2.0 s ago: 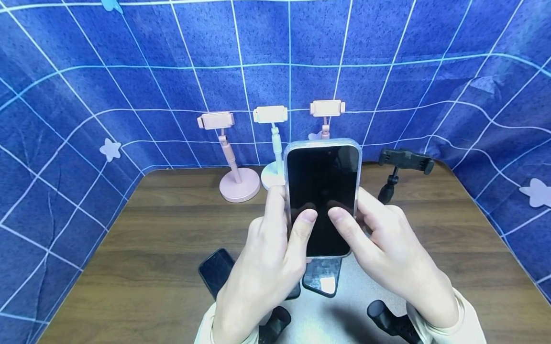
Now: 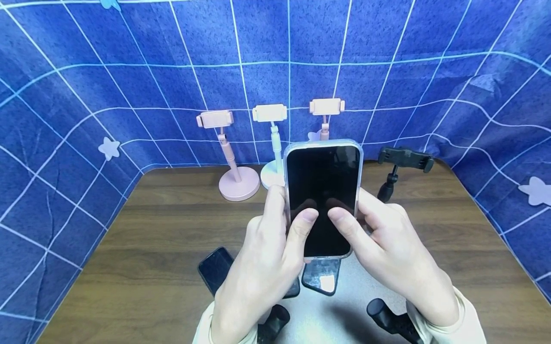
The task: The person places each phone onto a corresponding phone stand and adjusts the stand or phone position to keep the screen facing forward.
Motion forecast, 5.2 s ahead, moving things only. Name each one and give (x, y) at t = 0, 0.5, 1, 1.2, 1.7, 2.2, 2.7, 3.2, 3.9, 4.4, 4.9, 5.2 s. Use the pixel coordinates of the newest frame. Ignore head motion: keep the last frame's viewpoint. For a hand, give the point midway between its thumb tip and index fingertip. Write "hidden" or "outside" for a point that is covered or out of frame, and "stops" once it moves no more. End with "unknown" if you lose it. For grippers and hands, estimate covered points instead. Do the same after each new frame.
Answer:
smartphone in a clear bluish case: (322, 199) (321, 199) (322, 197) (323, 197) (327, 197) (328, 197) (322, 189) (336, 175) (390, 145) (412, 145) (413, 151) (414, 153)
left hand: (299, 197) (300, 200) (300, 194) (299, 191) (307, 207) (310, 208) (305, 199) (319, 196) (347, 205) (350, 209) (363, 180) (376, 151)
right hand: (323, 205) (321, 205) (322, 203) (323, 205) (323, 206) (324, 202) (329, 207) (344, 188) (389, 160) (414, 152) (419, 155) (421, 157)

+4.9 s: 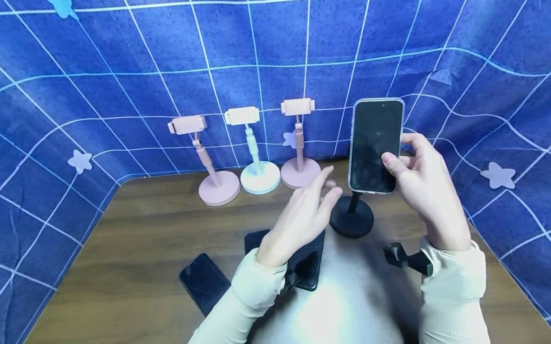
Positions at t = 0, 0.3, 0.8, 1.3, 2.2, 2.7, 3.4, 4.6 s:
left hand: (331, 177) (342, 148) (355, 144) (353, 145) (351, 145) (344, 143) stops

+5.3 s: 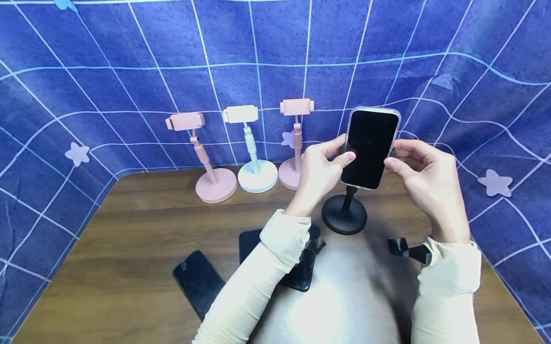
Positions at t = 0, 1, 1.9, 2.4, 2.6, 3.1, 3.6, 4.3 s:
pink phone stand: (298, 144) (298, 144) (298, 144) (298, 144) (298, 144) (297, 146) (297, 154) (297, 160)
left hand: (344, 143) (304, 163) (283, 190) (287, 191) (290, 188) (289, 199) (287, 209) (291, 210)
right hand: (382, 154) (409, 140) (277, 172) (292, 146) (294, 138) (293, 137) (293, 152) (292, 157)

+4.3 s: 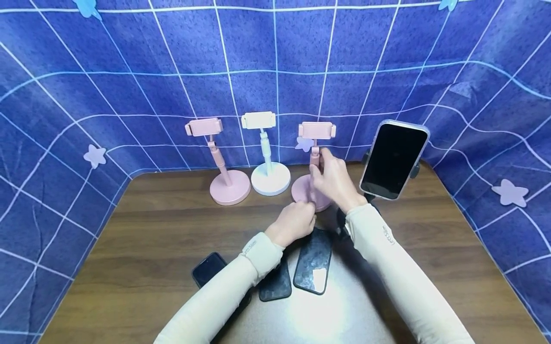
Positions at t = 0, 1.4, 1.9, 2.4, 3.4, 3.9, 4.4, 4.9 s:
left hand: (306, 214) (306, 192) (305, 190) (307, 193) (301, 201) (302, 200) (304, 202) (304, 205)
right hand: (308, 162) (303, 150) (304, 151) (304, 153) (305, 156) (308, 160) (308, 164) (308, 166)

